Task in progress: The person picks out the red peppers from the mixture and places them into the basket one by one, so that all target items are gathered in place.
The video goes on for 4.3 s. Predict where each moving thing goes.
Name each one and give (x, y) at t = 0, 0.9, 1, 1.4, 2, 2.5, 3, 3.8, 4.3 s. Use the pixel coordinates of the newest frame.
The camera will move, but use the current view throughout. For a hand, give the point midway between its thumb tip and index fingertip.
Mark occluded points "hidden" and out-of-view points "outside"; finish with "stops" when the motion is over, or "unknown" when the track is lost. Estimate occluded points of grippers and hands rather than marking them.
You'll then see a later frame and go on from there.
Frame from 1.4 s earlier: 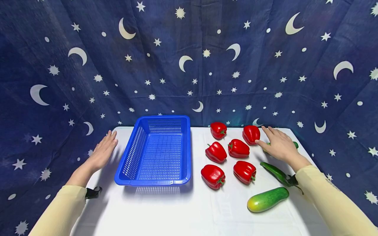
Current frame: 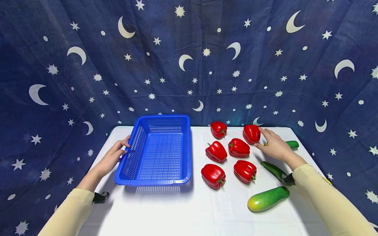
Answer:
right hand: (259, 137) (259, 135) (259, 134) (262, 131) (259, 128) (258, 129) (256, 129) (255, 132) (254, 132)

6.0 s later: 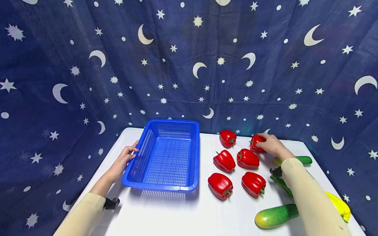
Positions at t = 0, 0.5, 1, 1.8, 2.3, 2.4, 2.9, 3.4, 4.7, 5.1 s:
red bell pepper: (258, 144) (258, 144) (258, 145) (259, 145) (259, 145) (259, 145) (259, 135) (233, 123) (168, 125) (160, 131)
right hand: (260, 140) (258, 140) (259, 142) (260, 143) (260, 142) (260, 142) (259, 132) (235, 119) (168, 124) (161, 130)

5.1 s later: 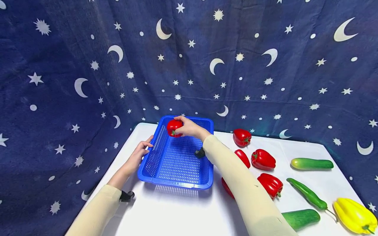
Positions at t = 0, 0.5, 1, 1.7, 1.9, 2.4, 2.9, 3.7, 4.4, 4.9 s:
red bell pepper: (175, 128) (172, 134) stops
right hand: (175, 127) (172, 133) (173, 134) (174, 132) (176, 131) (182, 128) (204, 129) (242, 136) (261, 151) (269, 155)

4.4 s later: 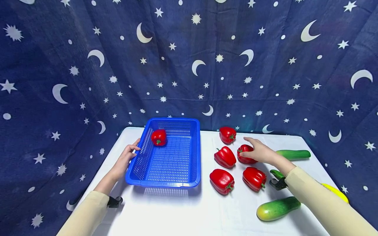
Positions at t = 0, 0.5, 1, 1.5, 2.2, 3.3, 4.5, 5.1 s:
right hand: (244, 146) (252, 150) stops

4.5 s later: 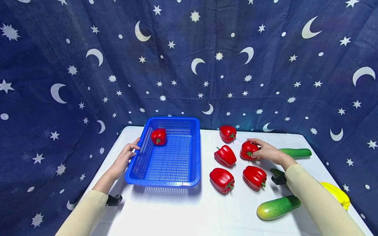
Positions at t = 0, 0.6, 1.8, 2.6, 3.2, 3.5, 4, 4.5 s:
red bell pepper: (249, 150) (249, 151) (249, 150) (244, 133) (218, 127) (208, 127) (191, 125) (178, 123)
right hand: (251, 149) (251, 149) (251, 148) (246, 131) (221, 126) (209, 125) (192, 123) (179, 122)

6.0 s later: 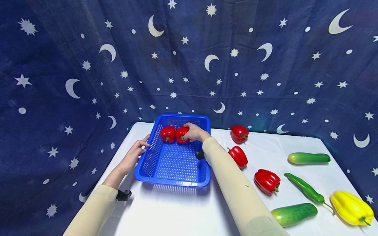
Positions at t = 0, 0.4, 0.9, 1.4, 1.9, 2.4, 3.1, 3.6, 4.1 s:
right hand: (185, 134) (185, 134) (186, 133) (185, 129) (192, 127) (209, 129) (233, 134) (247, 138) (249, 133)

